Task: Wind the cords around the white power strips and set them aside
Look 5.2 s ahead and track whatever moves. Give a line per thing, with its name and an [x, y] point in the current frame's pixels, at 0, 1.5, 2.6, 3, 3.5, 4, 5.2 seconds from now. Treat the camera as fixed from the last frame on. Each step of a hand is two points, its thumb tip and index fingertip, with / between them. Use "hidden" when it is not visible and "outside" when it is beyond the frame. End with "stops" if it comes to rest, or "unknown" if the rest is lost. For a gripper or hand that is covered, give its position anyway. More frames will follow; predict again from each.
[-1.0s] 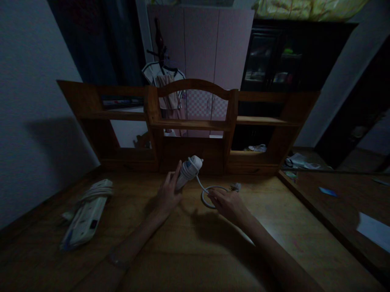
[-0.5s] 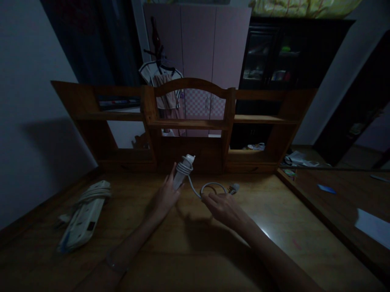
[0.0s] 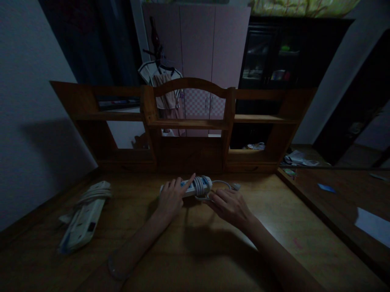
white and blue power strip with cord: [188, 188] [215, 208] [186, 174] [179, 168] [160, 166] [165, 174] [201, 186]
left hand: [177, 195]/[194, 175] [204, 214]/[211, 200] [182, 184]/[180, 166] [184, 177]/[168, 160] [171, 171]/[156, 160] [174, 174]/[167, 171] [202, 198]/[197, 174]
right hand: [209, 202]/[212, 202] [217, 189]/[218, 194] [215, 191]/[211, 188] [233, 180]/[229, 179] [249, 170]/[253, 170] [240, 178]/[240, 178] [216, 193]/[210, 185]

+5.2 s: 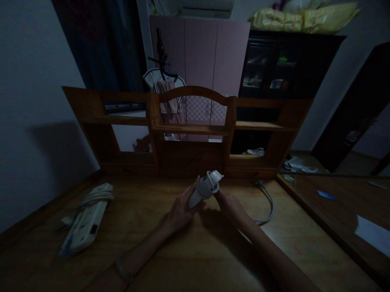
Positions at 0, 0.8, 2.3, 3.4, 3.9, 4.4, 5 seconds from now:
white and blue power strip with cord: [203, 191] [195, 191] [211, 200] [198, 198] [218, 229] [206, 195] [194, 193]
left hand: [204, 203]/[199, 178] [186, 203]/[194, 180] [203, 208]/[206, 189] [190, 202]/[205, 188] [206, 225]/[221, 222] [203, 206]/[201, 187] [199, 194]/[193, 189]
right hand: [217, 198]/[212, 190] [210, 204]/[214, 206] [218, 193]/[220, 201] [215, 205]/[219, 203] [219, 210]/[222, 208] unknown

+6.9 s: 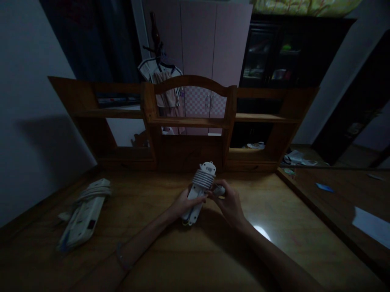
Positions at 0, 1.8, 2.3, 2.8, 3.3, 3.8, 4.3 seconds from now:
left hand: [204, 197]/[203, 193] [193, 183]/[206, 198] [193, 185]/[206, 201] [188, 183]/[205, 198] [188, 189]/[203, 202] [193, 197]/[202, 194] [207, 200]/[200, 183]
right hand: [210, 193]/[212, 187] [209, 192]/[216, 171] [210, 193]/[215, 173] [211, 192]/[217, 174] [211, 195]/[217, 177] [211, 192]/[218, 172] [201, 210]/[209, 176]

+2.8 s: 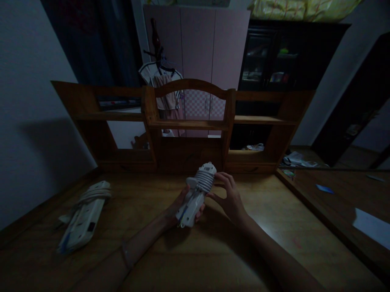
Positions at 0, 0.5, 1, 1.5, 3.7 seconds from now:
white and blue power strip with cord: [196, 195] [198, 194] [199, 191] [200, 188] [283, 190]
left hand: [188, 185]/[205, 199] [188, 191]/[203, 204] [193, 199]/[202, 195] [207, 202]/[200, 185] [205, 205]/[206, 208]
right hand: [210, 194]/[216, 176] [211, 196]/[217, 178] [211, 194]/[217, 174] [201, 211]/[209, 177] [284, 180]/[300, 169]

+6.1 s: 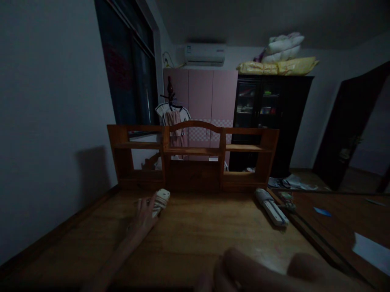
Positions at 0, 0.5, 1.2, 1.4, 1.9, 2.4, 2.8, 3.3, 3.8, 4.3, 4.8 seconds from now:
off-white power strip with cord: [154, 208] [186, 195] [193, 199] [195, 200] [197, 200] [196, 206] [194, 206] [195, 203] [193, 198] [197, 205] [193, 198]
left hand: [154, 212]/[156, 196] [185, 200]/[198, 191] [195, 209]/[203, 199] [195, 209]/[201, 195] [197, 213]/[194, 197] [196, 215]/[198, 202] [195, 216]/[198, 204] [198, 213]/[197, 197] [196, 209]/[193, 191] [199, 215]/[198, 197] [196, 210]/[192, 193]

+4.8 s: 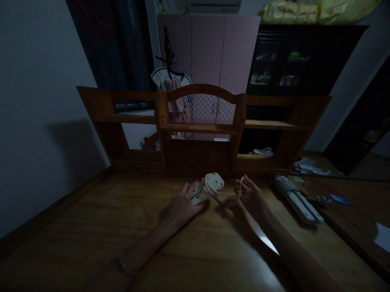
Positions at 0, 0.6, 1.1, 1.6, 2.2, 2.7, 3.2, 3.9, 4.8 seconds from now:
off-white power strip with cord: [202, 191] [206, 193] [211, 205] [201, 186] [209, 200] [203, 196] [201, 187] [207, 198] [206, 192]
left hand: [205, 202]/[200, 181] [205, 203]/[201, 180] [207, 214]/[213, 191] [203, 198]/[197, 178] [207, 211]/[207, 185] [202, 205]/[203, 183] [203, 197]/[197, 177] [206, 209]/[207, 185] [204, 205]/[201, 182]
right hand: [244, 178]/[241, 181] [233, 185]/[233, 184] [238, 184]/[239, 183] [230, 186]/[224, 182] [225, 193]/[223, 191] [242, 181]/[239, 179] [225, 190]/[219, 192] [247, 176]/[241, 174] [221, 196]/[215, 196]

